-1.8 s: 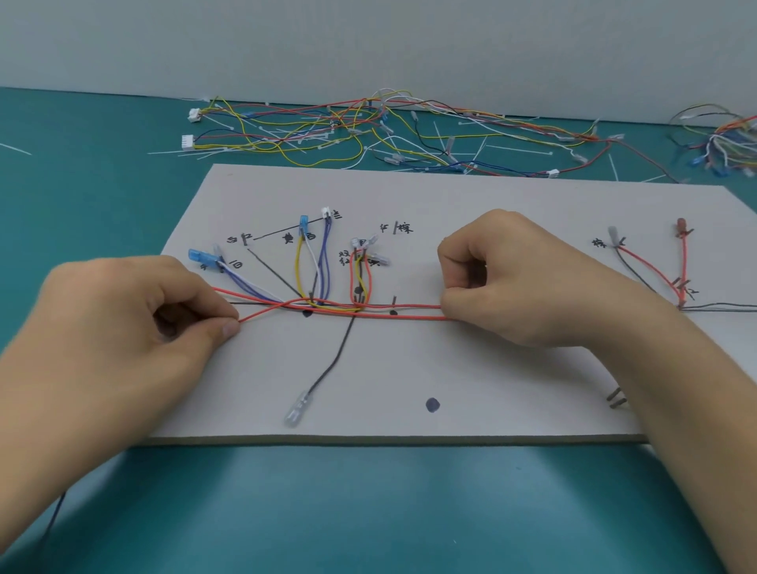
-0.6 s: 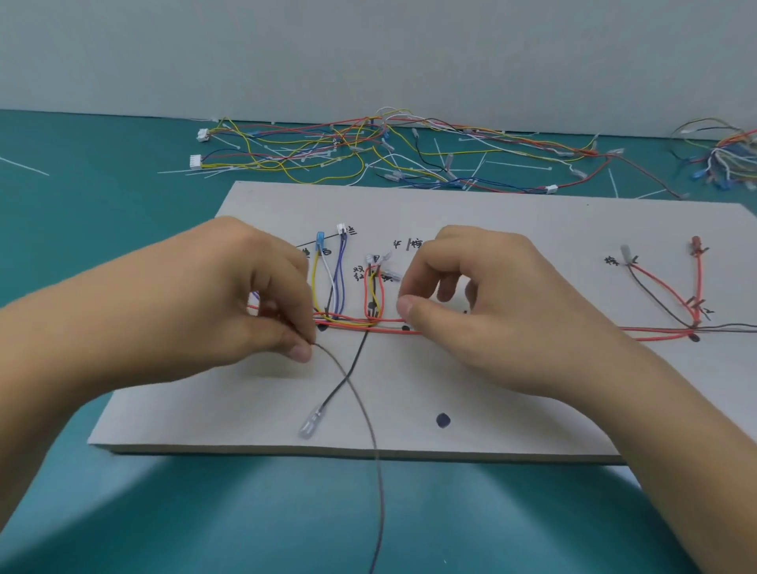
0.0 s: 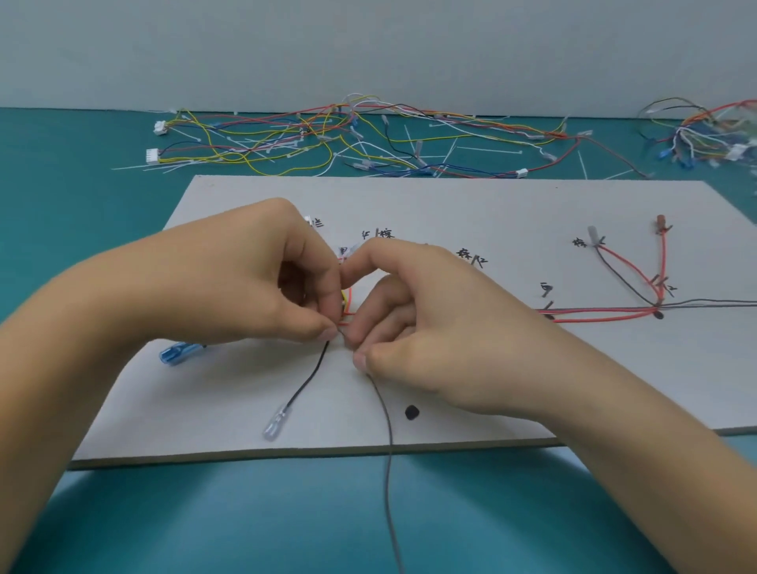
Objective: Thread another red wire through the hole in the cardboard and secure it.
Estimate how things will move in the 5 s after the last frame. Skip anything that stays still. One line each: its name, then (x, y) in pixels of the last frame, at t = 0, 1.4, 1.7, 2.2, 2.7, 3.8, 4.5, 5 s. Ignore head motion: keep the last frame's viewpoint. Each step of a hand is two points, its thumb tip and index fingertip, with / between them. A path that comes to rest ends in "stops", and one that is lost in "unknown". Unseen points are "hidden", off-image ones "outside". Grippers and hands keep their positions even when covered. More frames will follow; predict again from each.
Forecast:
brown wire with clear terminal: (389, 432) (425, 370) (424, 373) (423, 375) (423, 381) (412, 392) (380, 384) (420, 395)
left hand: (336, 331)/(341, 326) (339, 366)/(340, 354) (341, 366)/(342, 357) (340, 367)/(341, 359) (337, 366)/(339, 361) (337, 369)/(332, 363) (329, 376)/(325, 376) (340, 381)/(328, 365)
right hand: (360, 356)/(332, 302) (489, 362)/(461, 370) (488, 363)/(464, 373) (481, 356)/(461, 371) (483, 358)/(470, 379) (435, 406)/(437, 384) (414, 387)/(410, 388) (433, 247)/(437, 249)

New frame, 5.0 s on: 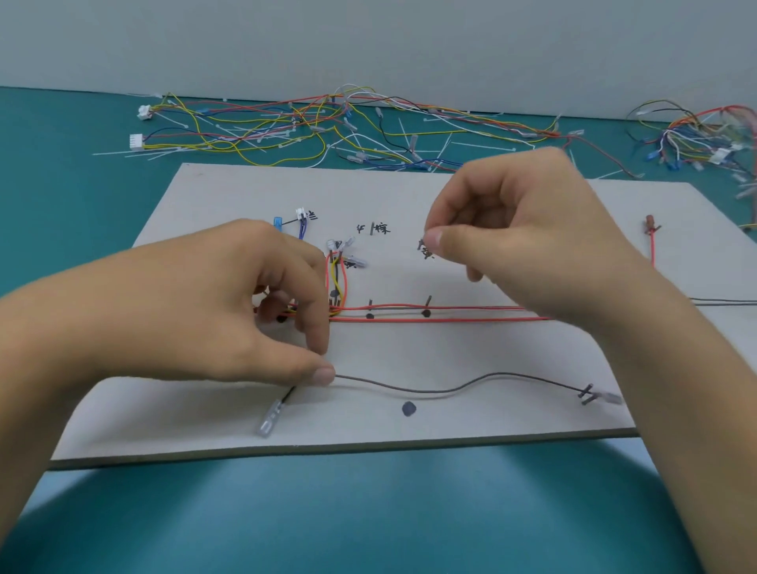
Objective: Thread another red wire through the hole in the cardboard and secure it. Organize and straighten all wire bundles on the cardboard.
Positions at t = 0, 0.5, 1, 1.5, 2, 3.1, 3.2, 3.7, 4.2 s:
brown wire with clear terminal: (420, 392) (424, 393) (438, 413) (429, 407) (432, 413) stops
left hand: (339, 378)/(326, 361) (349, 315)/(327, 329) (428, 443)/(415, 417) (386, 416)/(374, 413) (317, 316)/(315, 295) (327, 329)/(323, 318) (319, 323)/(308, 309) (310, 317)/(305, 320) (146, 144)/(173, 124)
right hand: (432, 243)/(437, 245) (442, 239)/(447, 242) (432, 262)/(431, 267) (432, 260)/(433, 266) (419, 294)/(429, 299) (451, 305)/(464, 308) (449, 307)/(467, 309) (445, 304)/(463, 307) (442, 299)/(451, 304)

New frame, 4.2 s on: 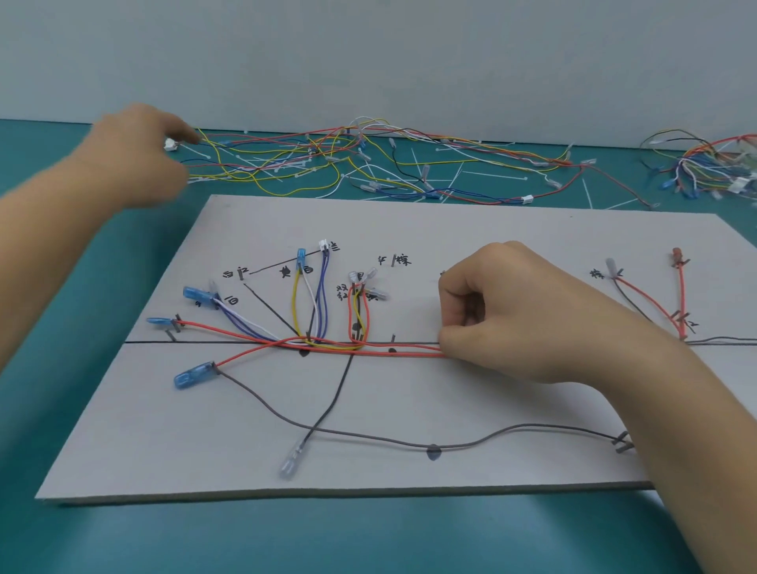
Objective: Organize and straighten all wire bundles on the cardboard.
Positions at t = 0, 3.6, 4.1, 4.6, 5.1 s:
multicolored wire harness with white connector: (296, 174) hidden hidden (425, 215) (391, 228)
left hand: (170, 175)/(196, 156) (288, 140)/(289, 87) (249, 179)/(258, 146) (447, 332)/(450, 314) (392, 230)/(396, 267)

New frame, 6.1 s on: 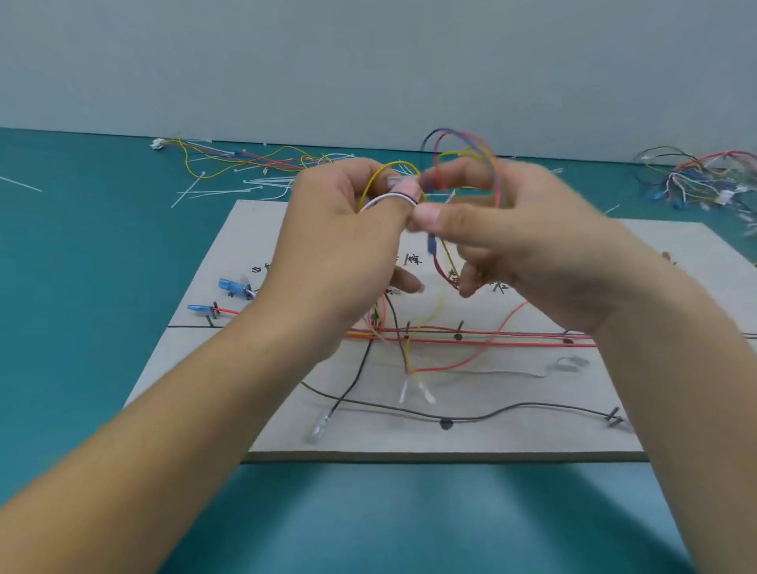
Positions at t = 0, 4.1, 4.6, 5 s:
multicolored wire harness with white connector: (414, 219) (453, 354) (405, 352) (391, 357)
left hand: (408, 193)/(413, 210) (399, 149)/(385, 173) (385, 219)/(379, 243) (384, 236)/(380, 245)
right hand: (416, 216)/(416, 196) (404, 231)/(412, 229) (394, 270)/(401, 256) (397, 270)/(404, 267)

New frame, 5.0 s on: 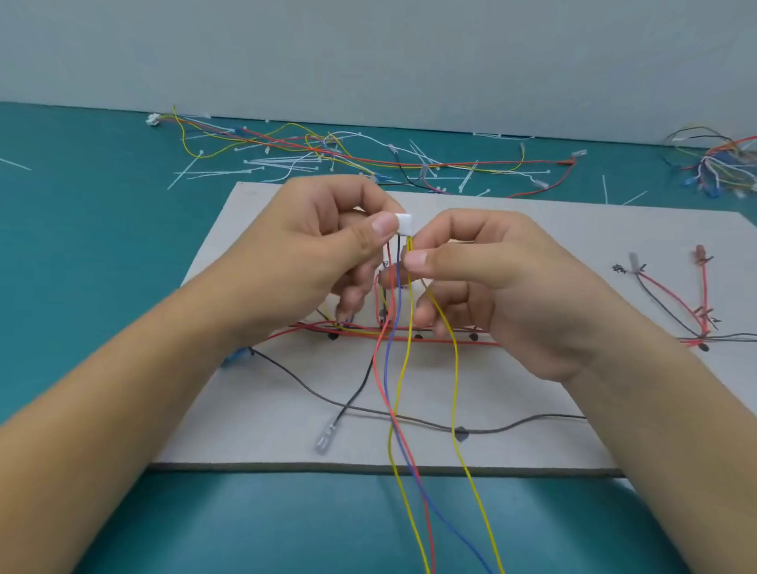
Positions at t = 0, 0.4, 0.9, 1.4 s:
multicolored wire harness with white connector: (402, 361) (413, 360) (418, 360) (416, 365)
left hand: (396, 226)/(391, 236) (388, 228)/(404, 235) (384, 245)/(406, 220) (364, 244)/(393, 212)
right hand: (410, 265)/(418, 262) (420, 270)/(412, 272) (406, 281)/(419, 255) (411, 280)/(407, 252)

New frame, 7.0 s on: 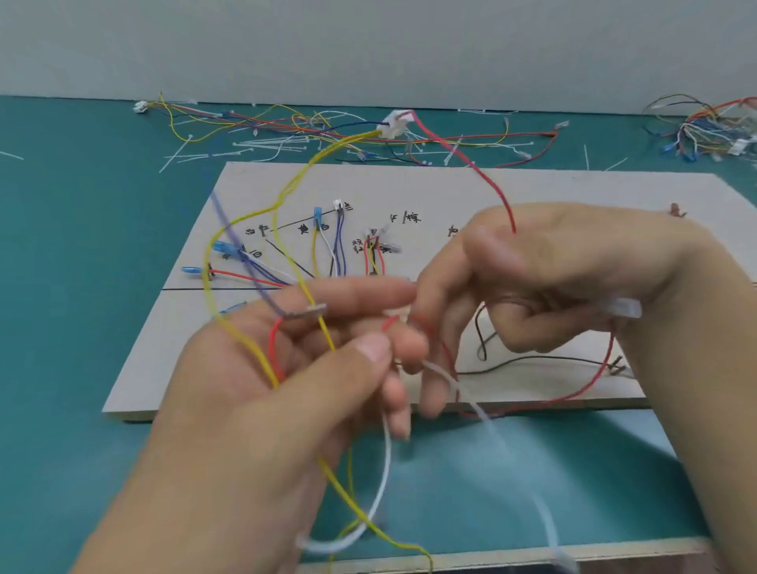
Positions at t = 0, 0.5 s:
multicolored wire harness with white connector: (325, 320) (349, 297)
left hand: (420, 381)/(425, 320) (410, 336)/(415, 282)
right hand: (462, 255)/(426, 352) (450, 274)/(439, 310)

